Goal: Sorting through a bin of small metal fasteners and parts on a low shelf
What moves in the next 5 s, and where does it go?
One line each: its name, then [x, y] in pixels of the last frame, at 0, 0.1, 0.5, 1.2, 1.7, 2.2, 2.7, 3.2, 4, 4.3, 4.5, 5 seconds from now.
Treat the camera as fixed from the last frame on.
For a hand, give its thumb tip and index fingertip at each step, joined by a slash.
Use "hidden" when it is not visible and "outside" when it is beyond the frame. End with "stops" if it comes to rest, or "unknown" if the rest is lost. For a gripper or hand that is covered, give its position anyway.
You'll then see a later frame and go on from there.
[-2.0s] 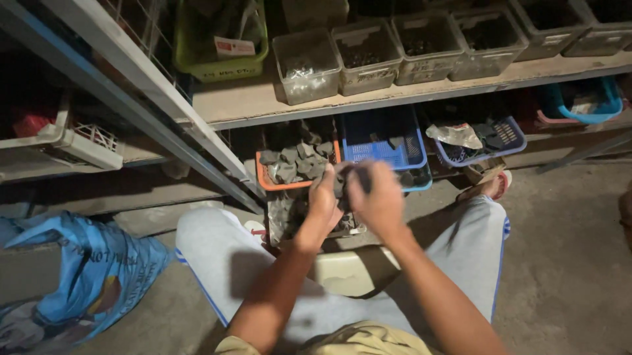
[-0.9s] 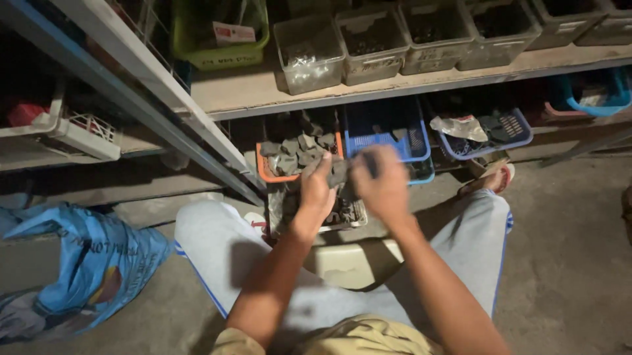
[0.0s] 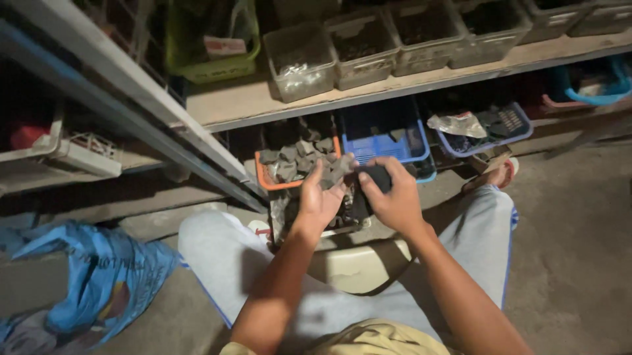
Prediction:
black cloth: [372, 183] [373, 171] [358, 198] [338, 207] [347, 200] [343, 208] [341, 206] [344, 208] [357, 205] [354, 194] [352, 182] [347, 194]
left hand: [319, 159]/[335, 154] [321, 162]/[334, 155] [326, 161]/[334, 151] [316, 149]/[327, 156] [316, 159]/[335, 162] [308, 156]/[329, 158] [316, 143]/[335, 151] [314, 147]/[332, 150] [314, 156]/[334, 150] [331, 162]/[344, 154] stops
right hand: [362, 179]/[368, 167] [364, 167]/[369, 155] [346, 197]/[350, 183] [326, 211]/[333, 198] [339, 199]/[346, 185] [330, 205]/[337, 195] [328, 203]/[334, 194] [330, 205]/[337, 196] [345, 202]/[351, 190] [344, 188]/[349, 180] [343, 178]/[349, 168] [338, 189]/[345, 178]

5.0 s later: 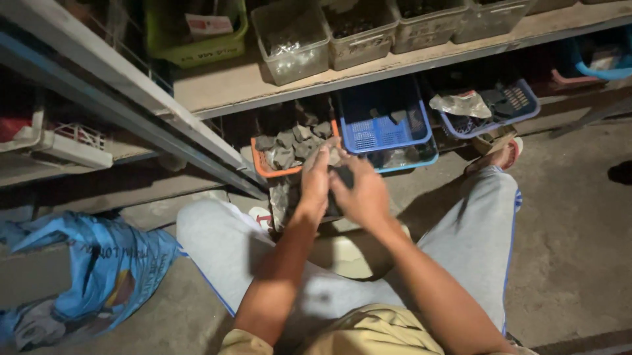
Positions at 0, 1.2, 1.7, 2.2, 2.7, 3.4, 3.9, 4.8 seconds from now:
black cloth: [342, 181] [377, 169] [348, 178] [340, 182] [349, 166] [359, 148] [382, 167] [353, 161]
left hand: [324, 148]/[336, 137] [310, 150]/[337, 145] [328, 154]/[344, 150] [329, 151]/[341, 145] [326, 154]/[337, 148] [322, 154]/[336, 146] [319, 155]/[341, 145] [324, 156]/[335, 148]
right hand: [332, 176]/[339, 165] [372, 159]/[381, 147] [340, 181]/[343, 165] [331, 176]/[337, 168] [347, 151]/[355, 150] [356, 137]/[365, 134] [385, 149]/[390, 146] [349, 150]/[360, 147]

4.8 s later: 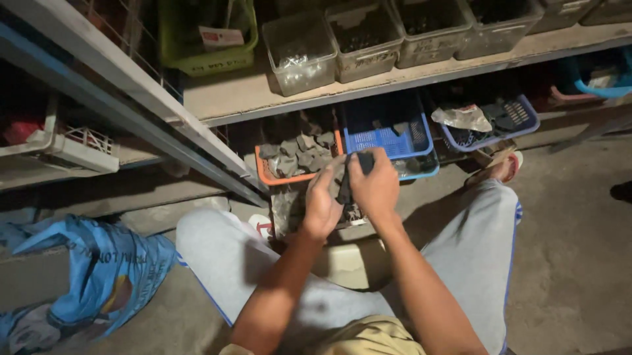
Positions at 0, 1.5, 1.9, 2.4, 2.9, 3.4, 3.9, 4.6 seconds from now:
black cloth: [357, 170] [339, 166] [386, 176] [382, 184] [337, 201] [363, 191] [380, 199] [387, 199]
left hand: [329, 164]/[340, 156] [327, 153]/[336, 146] [326, 163]/[348, 158] [321, 165]/[346, 158] [323, 163]/[339, 153] [320, 159]/[335, 152] [307, 153]/[331, 153] [340, 171]/[337, 154]
right hand: [353, 158]/[364, 156] [332, 166]/[344, 159] [394, 154]/[397, 156] [386, 164]/[393, 164] [325, 198]/[331, 185] [354, 188]/[358, 177] [376, 185]/[381, 175] [395, 176]/[385, 180]

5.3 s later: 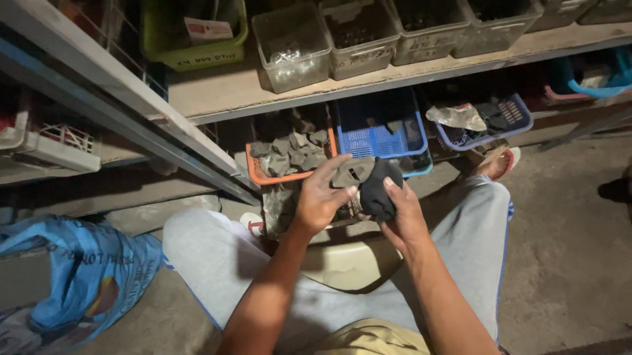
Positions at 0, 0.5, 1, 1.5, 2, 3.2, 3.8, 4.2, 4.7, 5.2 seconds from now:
black cloth: [380, 190] [383, 192] [376, 187] [393, 179] [367, 195] [365, 185] [357, 185] [346, 190] [360, 211] [347, 213]
flat grey slotted part: [353, 173] [351, 167] [352, 171] [358, 173] [349, 172] [344, 175] [344, 167] [342, 164] [329, 173] [336, 173]
left hand: [359, 191]/[351, 155] [350, 178]/[346, 152] [355, 188]/[347, 156] [357, 190]/[350, 162] [342, 178]/[346, 163] [334, 170]/[354, 159] [334, 169]/[353, 158] [325, 160]/[350, 151] [326, 163]/[335, 152] [325, 161]/[337, 153]
right hand: [382, 176]/[379, 175] [381, 192]/[394, 164] [364, 185]/[376, 166] [382, 175]/[393, 160] [356, 194]/[364, 179] [356, 179]/[363, 170] [351, 181]/[357, 173] [336, 191]/[345, 179] [352, 206]/[358, 192] [337, 210]/[345, 193]

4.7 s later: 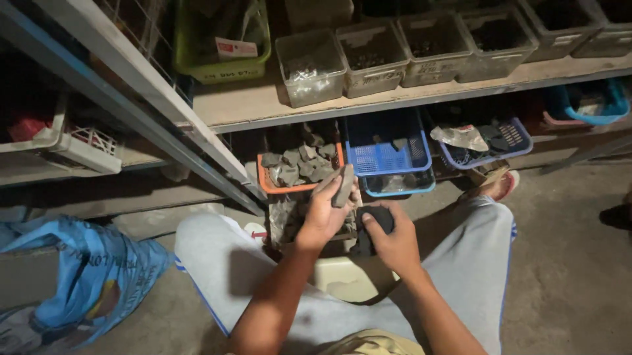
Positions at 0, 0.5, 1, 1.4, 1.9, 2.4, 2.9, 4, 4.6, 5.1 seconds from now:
black cloth: [372, 224] [360, 224] [352, 203] [357, 204] [366, 194] [371, 185] [357, 193] [350, 211] [378, 188] [364, 196]
left hand: [341, 176]/[349, 166] [340, 173]/[352, 166] [335, 169]/[341, 163] [344, 175]/[353, 174] [349, 178]/[361, 174] [352, 183]/[361, 181] [346, 173]/[352, 172] [354, 171]/[349, 167] [357, 190]/[363, 183] [350, 182]/[357, 173]
right hand: [364, 218]/[371, 206] [350, 222]/[359, 205] [340, 202]/[347, 188] [351, 197]/[356, 185] [363, 182]/[367, 176] [371, 171]/[376, 165] [355, 187]/[362, 179] [340, 208]/[351, 195] [373, 179]/[385, 168] [358, 191]/[367, 181]

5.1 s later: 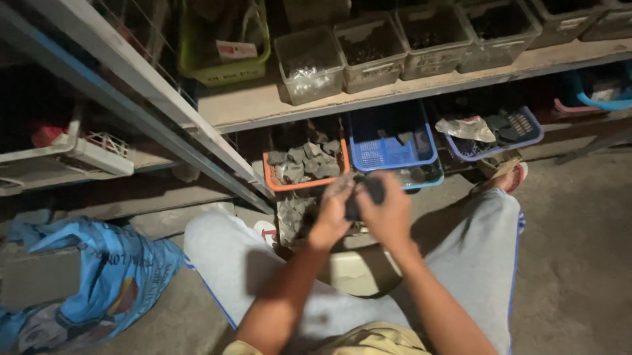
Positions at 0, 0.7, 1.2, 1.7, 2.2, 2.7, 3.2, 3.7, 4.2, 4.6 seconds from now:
black cloth: [365, 193] [370, 185] [363, 194] [347, 211] [350, 210] [376, 192] [373, 192] [353, 206] [364, 198] [364, 202]
left hand: [351, 180]/[358, 172] [353, 181]/[360, 177] [352, 176]/[362, 172] [347, 169]/[349, 169] [347, 172]/[348, 170] [357, 181]/[371, 182] [354, 179]/[366, 188] [347, 162]/[360, 169] [349, 175]/[367, 167] [350, 175]/[369, 173]
right hand: [359, 189]/[368, 179] [369, 174]/[378, 166] [359, 186]/[366, 178] [340, 207]/[346, 195] [339, 204]/[349, 195] [374, 180]/[384, 172] [369, 185]/[378, 176] [346, 203]/[354, 192] [357, 196]/[366, 187] [356, 199]/[363, 190]

